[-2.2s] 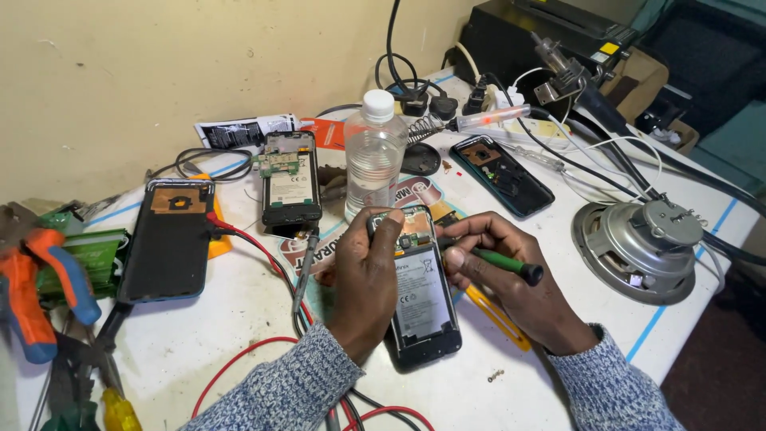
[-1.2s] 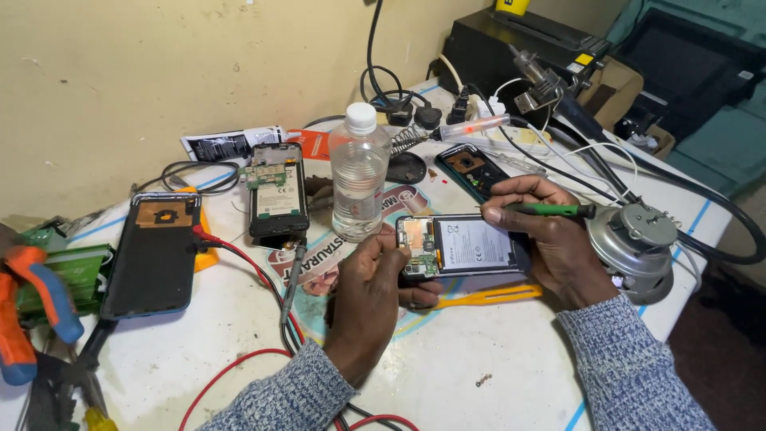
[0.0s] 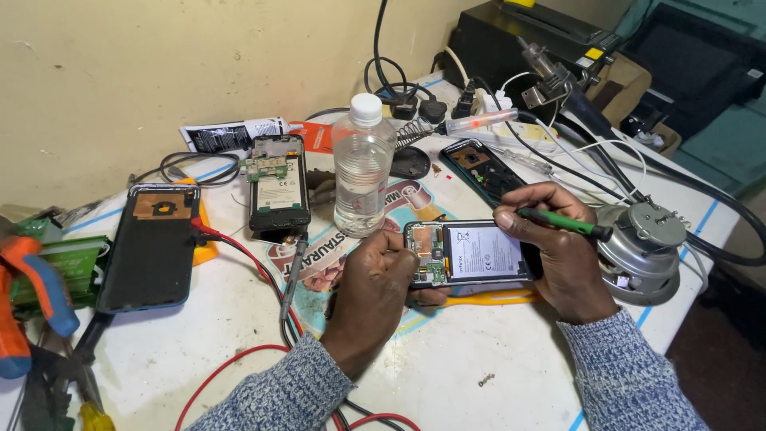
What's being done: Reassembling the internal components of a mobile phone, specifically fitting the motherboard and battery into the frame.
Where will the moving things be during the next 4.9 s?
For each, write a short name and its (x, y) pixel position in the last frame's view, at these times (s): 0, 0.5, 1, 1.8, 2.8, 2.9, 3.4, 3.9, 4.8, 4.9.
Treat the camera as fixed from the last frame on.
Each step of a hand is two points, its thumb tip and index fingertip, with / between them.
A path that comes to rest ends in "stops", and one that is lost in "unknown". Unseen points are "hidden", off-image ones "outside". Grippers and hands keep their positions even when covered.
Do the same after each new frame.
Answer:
opened phone with exposed battery and motherboard: (469, 253) (463, 253) (451, 246) (454, 245) (454, 240) (456, 242) (437, 257) (426, 302) (426, 312) (424, 312)
green-handled screwdriver: (555, 220) (522, 240) (497, 294) (497, 286) (500, 256) (523, 254) (524, 268) (519, 284) (482, 282) (486, 282)
left hand: (415, 255)/(413, 259) (415, 253)/(422, 253) (405, 252)/(410, 252) (422, 253)/(411, 262) (421, 255)/(412, 262) (417, 255)/(412, 258) (388, 201)/(399, 207) (435, 237)/(438, 213) (433, 255)/(398, 222) (429, 252)/(395, 220)
right hand: (498, 217)/(509, 200) (476, 217)/(476, 217) (438, 272)/(440, 262) (438, 264)/(440, 261) (439, 257)/(442, 209) (461, 240)/(463, 204) (457, 243)/(459, 231) (475, 235)/(463, 233) (443, 254)/(428, 237) (445, 254)/(426, 234)

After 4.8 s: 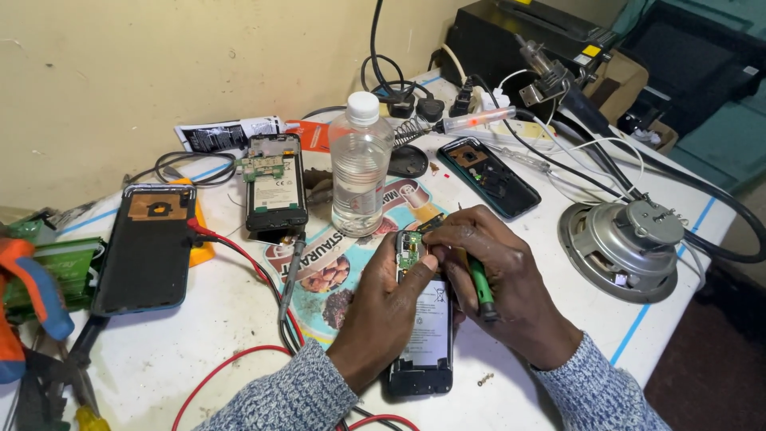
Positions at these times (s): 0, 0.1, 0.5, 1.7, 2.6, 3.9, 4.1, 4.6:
opened phone with exposed battery and motherboard: (424, 312) (422, 312) (420, 307) (412, 299) (421, 305) (430, 303) (430, 304) (427, 309)
green-handled screwdriver: (480, 283) (484, 282) (497, 268) (501, 304) (489, 289) (514, 263) stops
left hand: (430, 255)/(396, 222) (427, 252)/(393, 220) (428, 247)/(436, 228) (412, 236)/(413, 208) (423, 243)/(434, 227) (407, 253)/(430, 272) (421, 257)/(446, 256) (419, 262)/(440, 262)
right hand: (440, 254)/(426, 237) (443, 254)/(424, 235) (445, 267)/(439, 226) (449, 265)/(445, 251) (446, 249)/(434, 229) (458, 238)/(455, 222) (457, 240)/(453, 224) (462, 241)/(453, 229)

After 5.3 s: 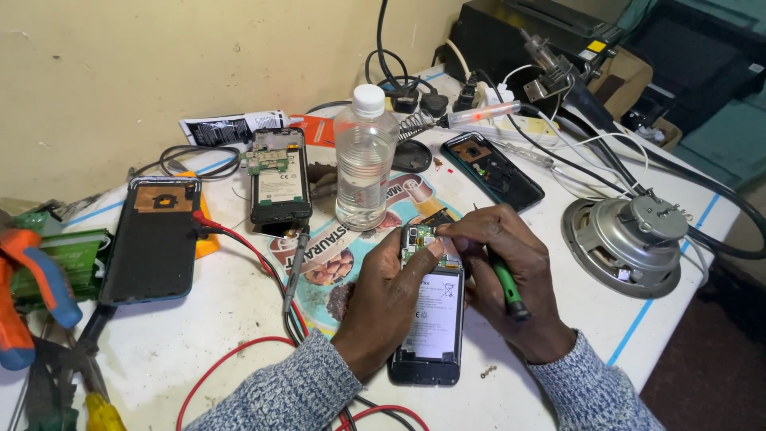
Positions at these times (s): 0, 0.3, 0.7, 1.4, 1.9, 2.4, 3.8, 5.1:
opened phone with exposed battery and motherboard: (429, 304) (426, 306) (425, 305) (435, 319) (433, 316) (436, 323) (435, 307) (429, 301)
green-handled screwdriver: (506, 283) (481, 291) (486, 283) (516, 260) (540, 262) (535, 268) (539, 256) (530, 184)
left hand: (441, 241)/(451, 228) (430, 238)/(444, 224) (432, 237)/(443, 225) (455, 253)/(461, 250) (441, 247)/(459, 245) (456, 261)/(465, 268) (452, 245)/(461, 252) (434, 250)/(440, 244)
right hand: (465, 240)/(443, 229) (461, 267)/(431, 237) (466, 253)/(432, 233) (454, 238)/(453, 245) (476, 234)/(471, 243) (468, 241)/(466, 250) (492, 220)/(490, 219) (505, 200)/(509, 173)

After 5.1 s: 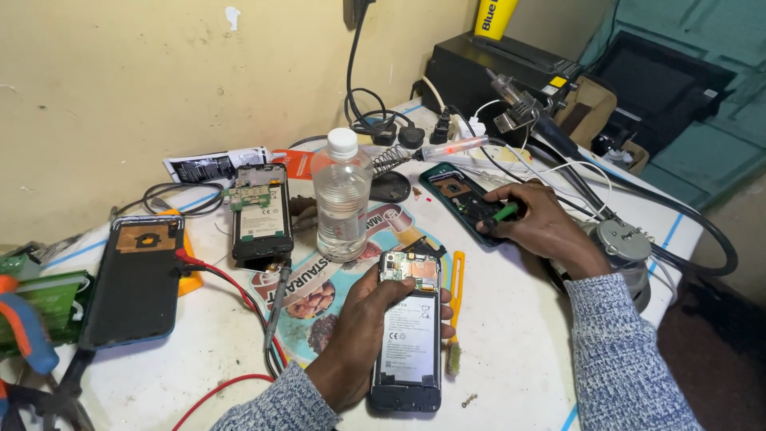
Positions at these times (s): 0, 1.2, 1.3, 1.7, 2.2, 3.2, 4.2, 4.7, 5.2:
green-handled screwdriver: (504, 213) (510, 212) (515, 212) (514, 224) (543, 229) (516, 264) (495, 268) (524, 259) (531, 252)
black plastic motherboard cover: (488, 215) (492, 212) (495, 212) (489, 213) (496, 208) (436, 260) (424, 276) (443, 278) (475, 303)
left hand: (411, 281)/(418, 275) (410, 278)/(417, 275) (411, 278)/(416, 274) (410, 280)/(417, 274) (413, 282)/(381, 248) (422, 285)/(423, 275) (404, 261)/(431, 271) (399, 258)/(423, 270) (419, 278)/(413, 256)
right hand: (480, 229)/(484, 203) (483, 225)/(496, 207) (484, 222)/(499, 209) (484, 226)/(494, 213) (503, 216)/(505, 204) (456, 267)/(467, 247) (438, 269)/(436, 258) (470, 262)/(469, 247) (483, 243)/(483, 237)

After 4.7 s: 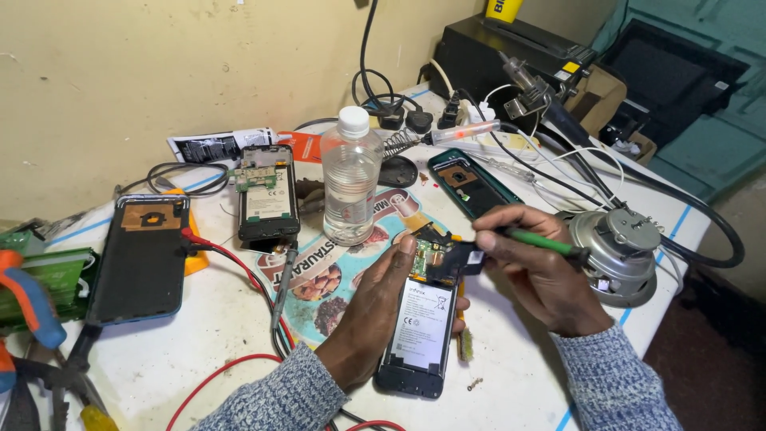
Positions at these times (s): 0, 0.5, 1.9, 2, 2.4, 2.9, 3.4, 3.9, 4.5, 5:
green-handled screwdriver: (539, 242) (543, 237) (539, 281) (538, 278) (506, 195) (423, 195) (499, 197) (534, 260) (513, 282) (500, 299)
black plastic motherboard cover: (456, 260) (488, 285) (488, 285) (488, 285) (488, 285) (488, 285) (488, 285) (488, 285) hidden hidden
black phone back cover with copper patch: (475, 189) (475, 189) (510, 247) (508, 244) (486, 177) stops
small teal fingerprint sensor: hidden hidden hidden hidden hidden hidden (447, 180) (463, 244) (442, 246) (433, 263)
left hand: (411, 239)/(434, 253) (430, 259)/(423, 238) (435, 262)/(441, 255) (435, 261)/(444, 254) (432, 259)/(428, 240) (430, 260)/(436, 253) (431, 262)/(434, 250) (430, 276)/(442, 253) (421, 282)/(437, 247) (424, 256)/(398, 236)
right hand: (483, 245)/(481, 229) (494, 227)/(494, 221) (488, 275)/(516, 273) (488, 272)/(519, 271) (469, 199)/(489, 189) (404, 187)/(396, 181) (454, 180)/(448, 174) (474, 245)/(469, 231) (458, 258)/(450, 249) (443, 274)/(438, 271)

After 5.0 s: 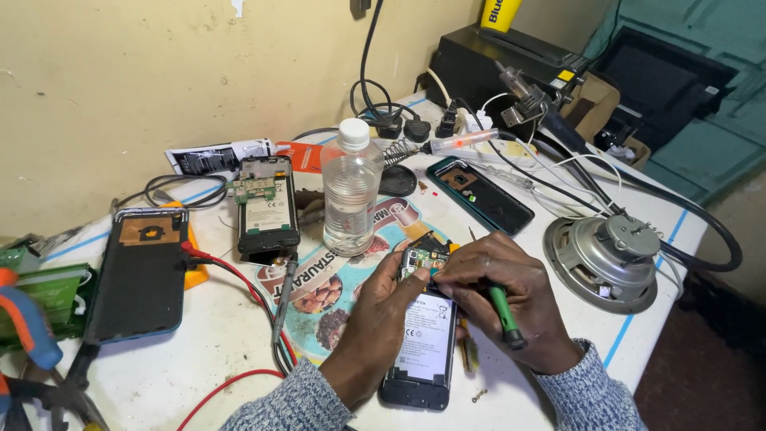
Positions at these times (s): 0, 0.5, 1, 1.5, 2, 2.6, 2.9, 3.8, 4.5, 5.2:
green-handled screwdriver: (502, 309) (510, 292) (503, 294) (504, 294) (497, 279) (489, 279) (488, 278) (541, 303) (475, 293) (490, 284)
black plastic motherboard cover: hidden hidden hidden hidden hidden hidden hidden (490, 296) (432, 270) (436, 267)
left hand: (425, 266)/(397, 245) (428, 267)/(428, 243) (426, 267)/(417, 242) (431, 267)/(434, 249) (434, 267)/(441, 258) (434, 269)/(442, 256) (434, 270)/(408, 243) (420, 275)/(430, 260) (399, 242)/(437, 248) (414, 265)/(412, 242)
right hand: (444, 285)/(439, 281) (447, 279)/(442, 268) (444, 278)/(437, 271) (444, 280)/(436, 274) (441, 273)/(450, 267) (439, 278)/(443, 269) (441, 274)/(445, 256) (492, 306)/(481, 276) (428, 291)/(420, 249) (437, 285)/(430, 252)

